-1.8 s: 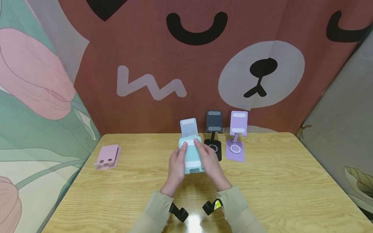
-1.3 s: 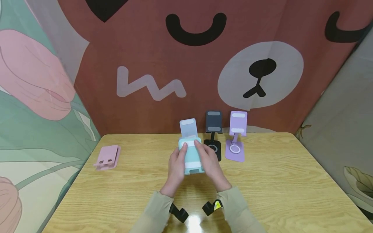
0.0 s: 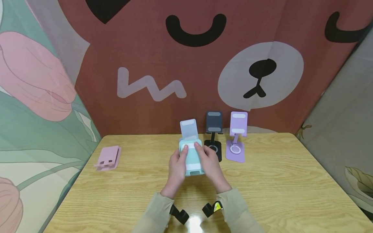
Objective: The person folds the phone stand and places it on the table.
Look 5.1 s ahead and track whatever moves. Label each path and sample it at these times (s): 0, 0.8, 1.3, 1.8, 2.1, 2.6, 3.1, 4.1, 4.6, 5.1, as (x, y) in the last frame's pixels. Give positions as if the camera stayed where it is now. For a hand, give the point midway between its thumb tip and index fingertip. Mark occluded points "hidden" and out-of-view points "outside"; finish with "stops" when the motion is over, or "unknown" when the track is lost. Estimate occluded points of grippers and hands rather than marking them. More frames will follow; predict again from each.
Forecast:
mint green phone stand: (192, 158) (192, 158) (188, 155) (177, 155) (169, 155) (157, 156) (144, 157) (140, 158) stops
left hand: (190, 147) (190, 147) (185, 145) (174, 145) (167, 145) (153, 148) (138, 150) (135, 152) (132, 153) (132, 155)
right hand: (197, 148) (197, 148) (199, 145) (206, 143) (210, 142) (220, 139) (230, 138) (235, 139) (238, 137) (245, 128)

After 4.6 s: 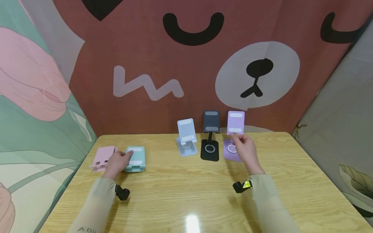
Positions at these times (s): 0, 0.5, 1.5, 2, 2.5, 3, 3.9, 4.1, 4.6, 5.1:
left hand: (129, 153) (129, 155) (128, 156) (128, 154) (129, 154) (129, 155) (127, 149) (129, 146) (136, 144) (146, 144)
right hand: (235, 136) (242, 127) (245, 123) (248, 119) (245, 119) (246, 120) (244, 118) (246, 114) (243, 112) (240, 111)

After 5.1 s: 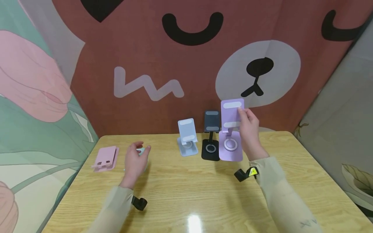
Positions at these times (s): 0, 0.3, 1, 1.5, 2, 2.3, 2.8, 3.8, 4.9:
purple phone stand: (231, 130) (229, 134) (216, 139) (206, 142) (199, 145) (196, 147) (194, 151) (190, 153) (192, 154)
left hand: (147, 144) (153, 147) (166, 149) (180, 152) (189, 154) (189, 157) (188, 156) (183, 154) (185, 155)
right hand: (240, 111) (237, 113) (224, 119) (214, 122) (206, 125) (203, 127) (201, 126) (198, 129) (198, 129)

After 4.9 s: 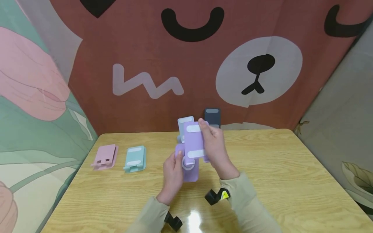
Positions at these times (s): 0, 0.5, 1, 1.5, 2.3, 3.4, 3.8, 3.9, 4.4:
purple phone stand: (192, 152) (190, 154) (190, 155) (189, 157) stops
right hand: (199, 127) (196, 131) (197, 136) (195, 140) (192, 144) (193, 144) (193, 145) (193, 145) (198, 139)

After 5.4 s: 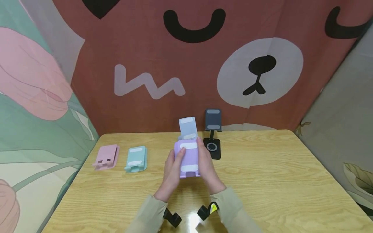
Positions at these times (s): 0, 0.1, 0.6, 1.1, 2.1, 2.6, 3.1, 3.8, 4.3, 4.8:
purple phone stand: (188, 159) (188, 159) (190, 161) (190, 162) (191, 162) (190, 163) (190, 163) (178, 155) (172, 155) (168, 155)
left hand: (185, 149) (185, 149) (186, 152) (187, 153) (188, 152) (187, 152) (187, 150) (173, 144) (168, 145) (164, 147)
right hand: (198, 140) (197, 140) (198, 142) (198, 144) (199, 146) (199, 146) (198, 147) (206, 140) (204, 137) (199, 133)

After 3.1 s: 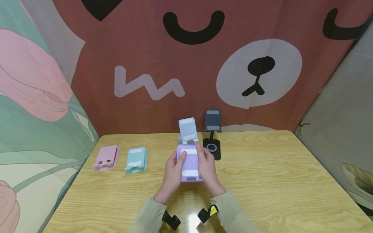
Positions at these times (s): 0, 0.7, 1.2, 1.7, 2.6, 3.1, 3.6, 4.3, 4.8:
purple phone stand: (189, 163) (178, 156) (172, 155) (168, 156) (166, 157) stops
left hand: (186, 151) (173, 145) (167, 146) (164, 148) (160, 151) (160, 153) stops
right hand: (198, 147) (206, 141) (203, 138) (199, 133) (197, 124) stops

